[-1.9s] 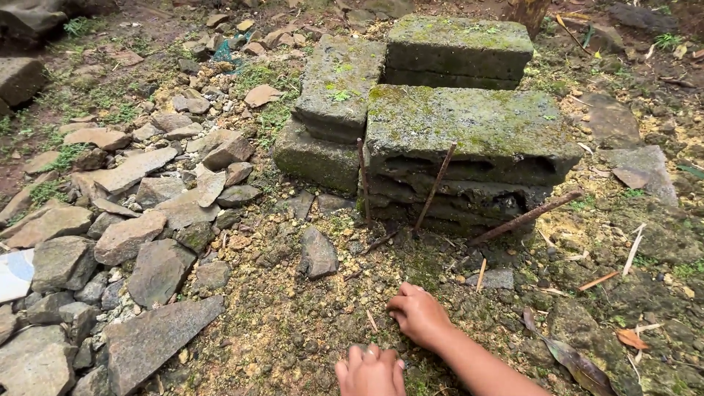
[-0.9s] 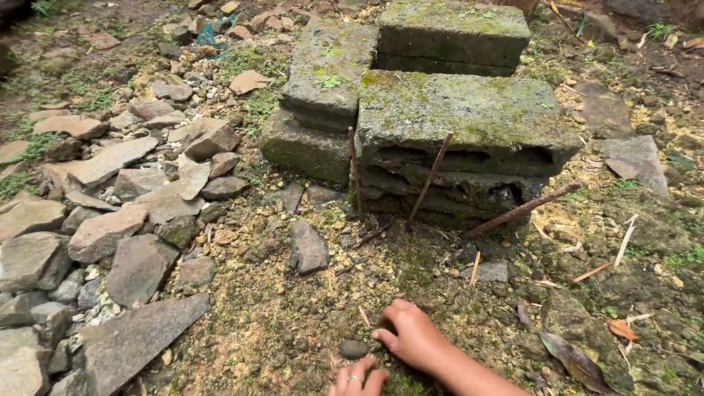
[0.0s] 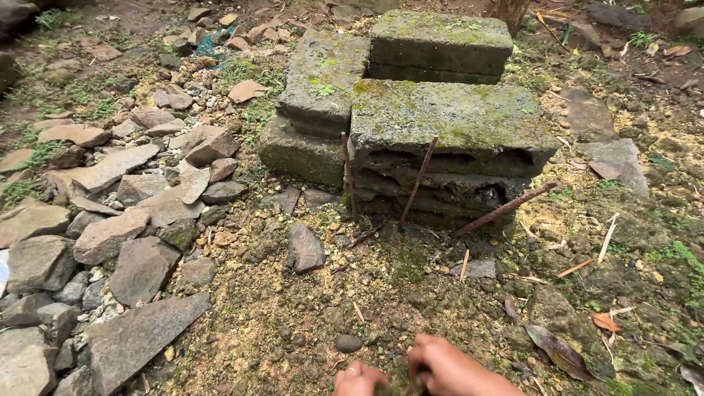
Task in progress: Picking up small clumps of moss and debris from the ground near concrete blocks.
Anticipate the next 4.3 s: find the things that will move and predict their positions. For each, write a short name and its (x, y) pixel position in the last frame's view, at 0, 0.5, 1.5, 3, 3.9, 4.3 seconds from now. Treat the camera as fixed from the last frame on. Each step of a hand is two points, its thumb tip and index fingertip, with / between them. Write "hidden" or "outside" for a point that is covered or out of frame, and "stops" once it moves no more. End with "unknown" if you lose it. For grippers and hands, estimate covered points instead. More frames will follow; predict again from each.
clump of green moss: (400, 379) (414, 369) (440, 347) (456, 334) (467, 321) (467, 321)
left hand: (393, 391)/(391, 386) outside/(327, 365) (393, 381)/(395, 353) (411, 341)/(417, 333) (325, 359)/(307, 339) (329, 359)/(305, 338)
right hand: (425, 377)/(410, 371) outside/(329, 368) (432, 343)/(421, 337) (447, 318)/(439, 312) (427, 357)/(418, 358) (406, 336)/(398, 329)

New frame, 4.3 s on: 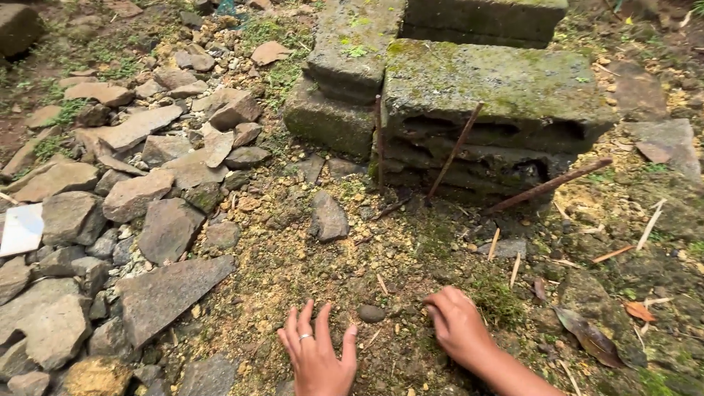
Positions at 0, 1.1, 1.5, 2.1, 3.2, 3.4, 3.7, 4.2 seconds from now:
left hand: (351, 327)/(327, 306) (358, 338)/(329, 311) stops
right hand: (430, 310)/(422, 303) (406, 333)/(414, 327) (418, 308)/(416, 310) (408, 330)/(402, 329) (394, 369)/(394, 368) (418, 303)/(407, 293) (414, 304)/(408, 299) (437, 329)/(423, 323)

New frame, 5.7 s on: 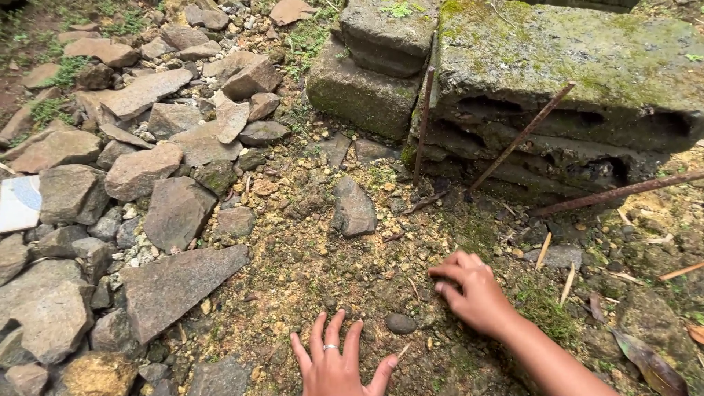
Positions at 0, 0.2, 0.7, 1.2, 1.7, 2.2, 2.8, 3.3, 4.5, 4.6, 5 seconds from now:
clump of green moss: (544, 310) (544, 310) (544, 310) (544, 310) (544, 310) (544, 310) (544, 310) (502, 356) (465, 373) stops
left hand: (394, 356)/(360, 326) (395, 355)/(360, 326) (396, 355)/(359, 326) (398, 358)/(359, 326) (372, 363)/(364, 365) outside outside (446, 354)/(428, 334) (429, 322)/(396, 288) (429, 316)/(395, 286) (426, 305)/(406, 317)
right hand: (441, 285)/(429, 269) (431, 288)/(431, 282) (398, 262)/(393, 253) (389, 253)/(395, 270) outside outside/(422, 393) (479, 364)/(503, 380) (491, 335)/(479, 321) (480, 282)/(469, 269) (471, 296)/(461, 279) (487, 265)/(476, 257)

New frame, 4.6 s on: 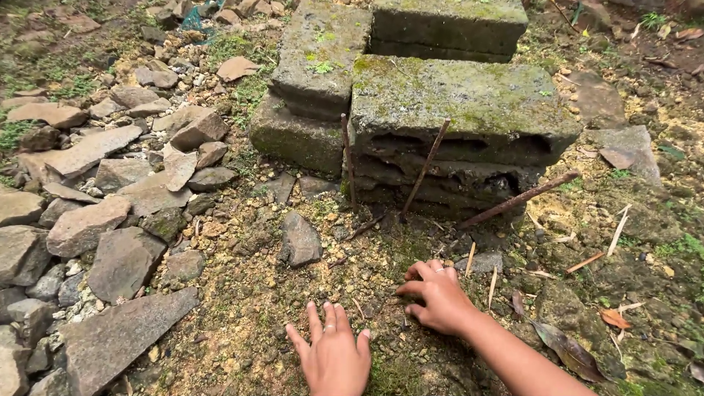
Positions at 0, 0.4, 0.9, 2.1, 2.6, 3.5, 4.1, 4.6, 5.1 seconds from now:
left hand: (370, 330)/(339, 306) (364, 319)/(348, 334) (366, 319)/(348, 334) (361, 319)/(352, 341) (364, 319)/(352, 341) (367, 320)/(352, 337) (368, 320)/(350, 337) (347, 322)/(349, 333) (348, 316)/(347, 329)
right hand: (407, 307)/(398, 292) (419, 277)/(410, 271) (385, 289)/(388, 300) (479, 306)/(469, 299) (479, 320)/(471, 318) (420, 309)/(438, 307) (441, 314)/(437, 312) (428, 270)/(432, 257) (418, 239)/(427, 241)

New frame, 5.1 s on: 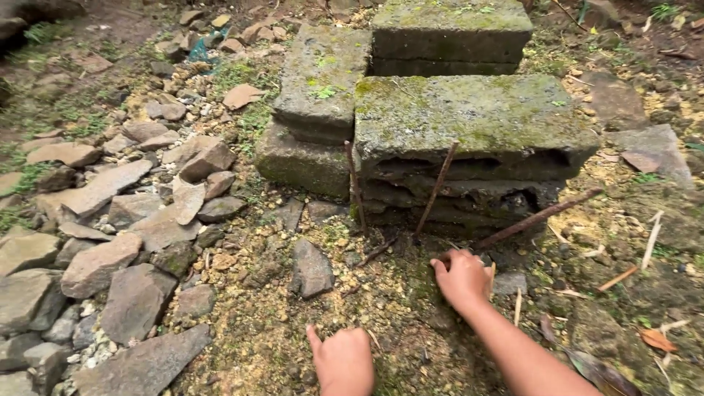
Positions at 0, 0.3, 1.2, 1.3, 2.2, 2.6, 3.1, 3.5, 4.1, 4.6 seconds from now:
left hand: (363, 348)/(362, 362) (367, 336)/(364, 361) (365, 337)/(363, 363) (366, 337)/(363, 363) (360, 340)/(363, 364) (359, 339)/(362, 363) (360, 338)/(363, 364) (358, 340)/(362, 355) (356, 342)/(359, 359) (372, 321)/(343, 288)
right hand: (432, 261)/(442, 262) (433, 258)/(438, 262) (420, 272)/(421, 265) (411, 276)/(412, 265) (417, 273)/(419, 269) (444, 268)/(438, 263) (428, 287)/(431, 287) (398, 373)/(381, 366) (360, 300)/(363, 297) (347, 249)/(343, 247)

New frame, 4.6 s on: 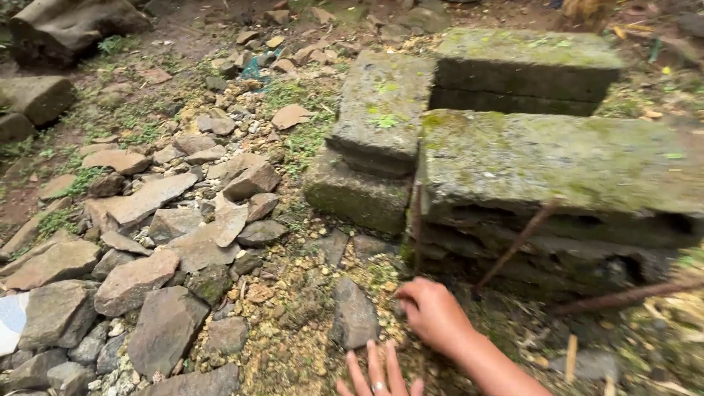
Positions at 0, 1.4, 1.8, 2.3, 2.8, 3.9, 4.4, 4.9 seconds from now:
left hand: (419, 385)/(390, 343) (404, 369)/(391, 336) (424, 378)/(397, 344) (416, 370)/(388, 337) (434, 387)/(397, 350) outside outside outside
right hand: (403, 301)/(397, 298) (306, 244)/(308, 244) (287, 256)/(288, 250) (299, 246)/(295, 252) (319, 275)/(318, 285) outside outside outside

